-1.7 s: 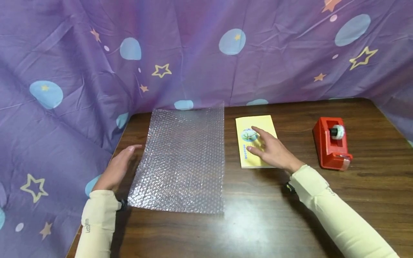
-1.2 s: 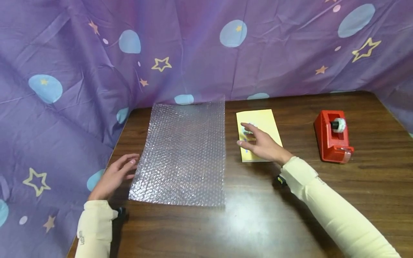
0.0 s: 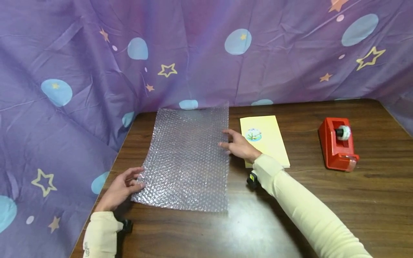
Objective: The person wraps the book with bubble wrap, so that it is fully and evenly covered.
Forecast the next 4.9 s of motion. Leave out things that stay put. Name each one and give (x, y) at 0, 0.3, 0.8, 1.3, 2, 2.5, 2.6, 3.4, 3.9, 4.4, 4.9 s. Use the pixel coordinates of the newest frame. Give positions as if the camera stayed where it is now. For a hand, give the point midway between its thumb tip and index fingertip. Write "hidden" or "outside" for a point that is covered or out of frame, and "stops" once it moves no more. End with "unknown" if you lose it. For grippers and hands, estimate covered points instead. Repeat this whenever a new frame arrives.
left hand: (152, 175) (151, 176) (150, 175) (151, 171) (151, 171) (151, 171) (150, 171) (151, 169) (151, 168) (160, 155) (194, 147)
right hand: (226, 137) (227, 139) (230, 142) (232, 147) (236, 153) (236, 153) (235, 154) (234, 154) (233, 152) (237, 148) (244, 143)

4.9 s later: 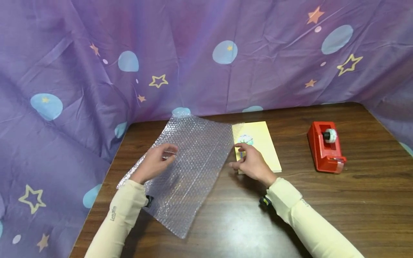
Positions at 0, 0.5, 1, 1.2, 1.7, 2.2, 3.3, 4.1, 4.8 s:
yellow book: (256, 146) (256, 146) (256, 146) (256, 146) (256, 146) (255, 147) (257, 147) (260, 145) (259, 137)
left hand: (183, 153) (210, 149) (232, 152) (240, 155) (246, 153) (251, 156) (258, 157) (262, 157) (256, 150)
right hand: (237, 154) (251, 148) (259, 147) (261, 147) (265, 148) (270, 149) (272, 152) (276, 153) (273, 145)

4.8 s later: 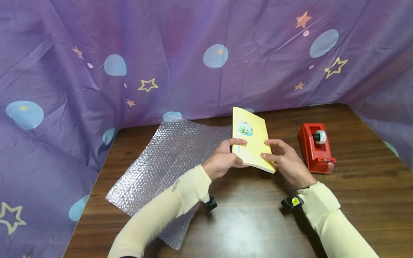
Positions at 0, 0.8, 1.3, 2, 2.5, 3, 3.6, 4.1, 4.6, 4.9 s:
yellow book: (252, 140) (233, 139) (223, 141) (213, 145) (204, 147) (194, 149) (185, 151) (179, 154) (174, 157) (173, 159)
left hand: (249, 153) (228, 157) (218, 159) (207, 158) (196, 160) (187, 162) (178, 164) (173, 165) (169, 169) (167, 171)
right hand: (266, 148) (248, 145) (239, 147) (231, 150) (224, 154) (216, 157) (207, 159) (201, 162) (197, 166) (194, 168)

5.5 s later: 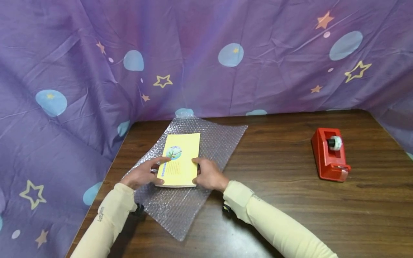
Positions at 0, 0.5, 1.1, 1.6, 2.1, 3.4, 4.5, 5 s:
left hand: (174, 170) (173, 170) (171, 169) (170, 170) (173, 168) (175, 167) (174, 161) (176, 142)
right hand: (200, 169) (199, 169) (199, 169) (198, 172) (199, 172) (200, 176) (201, 178) (202, 179)

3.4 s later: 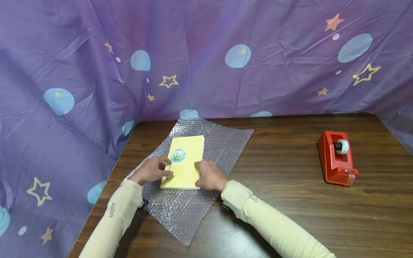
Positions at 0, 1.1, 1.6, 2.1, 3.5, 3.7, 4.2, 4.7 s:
left hand: (179, 168) (178, 161) (181, 143) (179, 127) (184, 129) (183, 130) (182, 131) (181, 136)

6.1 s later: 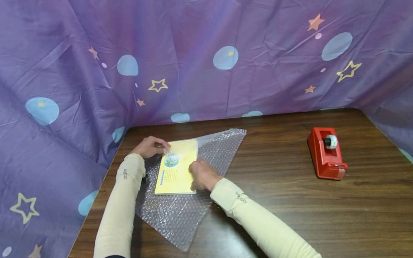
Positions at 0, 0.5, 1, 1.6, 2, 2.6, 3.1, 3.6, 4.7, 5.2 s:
right hand: (198, 180) (198, 180) (198, 180) (198, 182) (200, 181) (207, 202) (201, 205) (194, 203) (195, 180) (200, 176)

